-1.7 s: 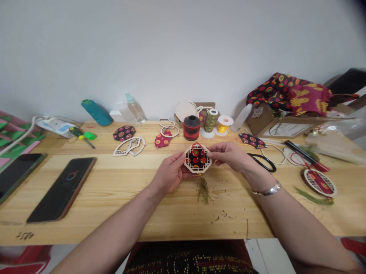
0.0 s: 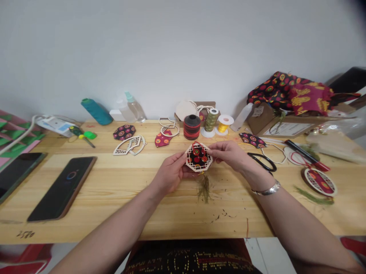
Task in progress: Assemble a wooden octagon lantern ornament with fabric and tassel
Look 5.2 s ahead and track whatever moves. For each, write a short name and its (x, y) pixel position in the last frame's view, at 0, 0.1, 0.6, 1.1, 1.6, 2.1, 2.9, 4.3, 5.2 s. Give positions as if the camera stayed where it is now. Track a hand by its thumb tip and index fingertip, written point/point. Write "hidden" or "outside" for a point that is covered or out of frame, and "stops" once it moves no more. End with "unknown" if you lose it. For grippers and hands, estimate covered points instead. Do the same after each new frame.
left hand: (191, 154)/(198, 154) (191, 154)/(198, 154) (190, 154)/(196, 155) (191, 155)/(197, 152) (191, 156)/(197, 151) (191, 156)/(198, 153) (191, 155)/(198, 154) (187, 154)/(194, 150) (188, 154)/(193, 148)
right hand: (205, 151)/(203, 154) (205, 151)/(203, 154) (205, 151)/(203, 154) (205, 151)/(203, 154) (205, 152)/(202, 153) (205, 151)/(203, 153) (205, 150)/(202, 152) (195, 168)/(199, 138) (195, 168)/(199, 137)

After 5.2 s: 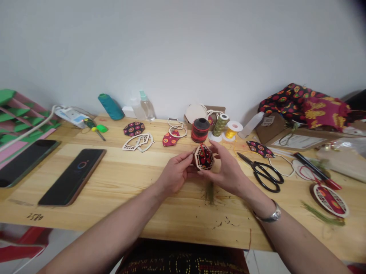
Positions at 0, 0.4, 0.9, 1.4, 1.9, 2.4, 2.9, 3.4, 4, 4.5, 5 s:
octagonal wooden lattice frame with tassel: (205, 158) (205, 157) (205, 159) (205, 161) (204, 163) (204, 163) (203, 163) (204, 163) (239, 133) (205, 159) (203, 160)
left hand: (196, 156)/(202, 151) (198, 158)/(201, 148) (200, 164)/(200, 144) (201, 167)/(203, 146) (200, 169)/(203, 146) (201, 170)/(202, 146) (201, 169)/(201, 148) (201, 169)/(201, 148) (198, 162)/(197, 146) (199, 163)/(199, 146) (201, 166)/(200, 146)
right hand: (202, 171)/(208, 140) (203, 170)/(211, 137) (204, 173)/(212, 139) (204, 176)/(212, 141) (205, 178)/(212, 141) (204, 180)/(211, 141) (203, 181)/(210, 140) (203, 181)/(211, 138) (227, 143)/(251, 119) (204, 175)/(211, 135) (202, 177)/(210, 136)

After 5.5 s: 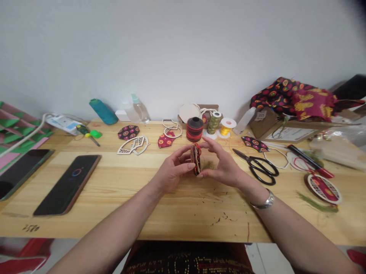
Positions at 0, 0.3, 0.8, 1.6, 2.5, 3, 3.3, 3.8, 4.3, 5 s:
left hand: (194, 165)/(194, 146) (194, 165)/(195, 147) (194, 165)/(196, 147) (192, 160)/(198, 150) (192, 158)/(199, 151) (191, 156)/(199, 154) (191, 156)/(199, 153) (192, 159)/(200, 150) (192, 160)/(199, 149) (193, 161)/(195, 147)
right hand: (198, 177)/(202, 135) (198, 177)/(202, 137) (197, 179)/(196, 144) (198, 178)/(197, 145) stops

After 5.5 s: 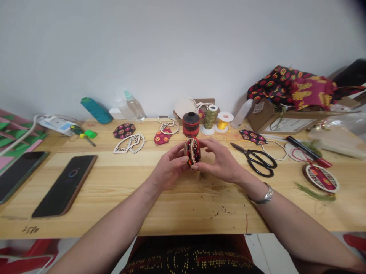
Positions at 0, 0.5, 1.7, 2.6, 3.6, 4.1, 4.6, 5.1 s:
left hand: (189, 158)/(191, 142) (190, 160)/(192, 142) (188, 152)/(192, 146) (189, 156)/(196, 148) (193, 156)/(194, 152) (188, 157)/(192, 152) (190, 156)/(193, 151) (188, 153)/(189, 152)
right hand: (192, 168)/(192, 142) (192, 169)/(191, 143) (196, 153)/(200, 134) (201, 151)/(200, 156) (203, 148)/(200, 152) (203, 147)/(201, 149) (203, 146)/(200, 148) (206, 143)/(202, 148)

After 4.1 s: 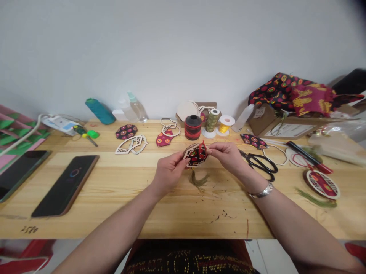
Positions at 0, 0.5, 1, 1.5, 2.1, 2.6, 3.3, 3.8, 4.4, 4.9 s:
left hand: (190, 160)/(194, 154) (192, 158)/(195, 154) (190, 155)/(191, 154) (189, 154)/(189, 153) (189, 155)/(190, 154) (189, 154)/(190, 153) (190, 154)/(191, 153) (189, 155)/(191, 154) (189, 155)/(192, 150) (187, 152)/(192, 148)

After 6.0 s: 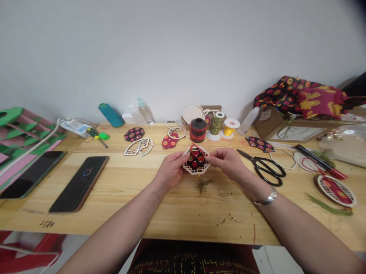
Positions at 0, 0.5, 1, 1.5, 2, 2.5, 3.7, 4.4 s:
left hand: (192, 153)/(196, 154) (194, 155)/(197, 154) (200, 168)/(198, 151) (200, 168)/(198, 152) (198, 161)/(197, 152) (198, 160)/(196, 151) (197, 161)/(195, 149) (201, 166)/(199, 153)
right hand: (205, 157)/(208, 162) (205, 157)/(208, 161) (206, 155)/(210, 161) (206, 155)/(210, 161) (205, 156)/(209, 161) (204, 156)/(209, 162) (207, 157)/(206, 162) (223, 140)/(221, 138)

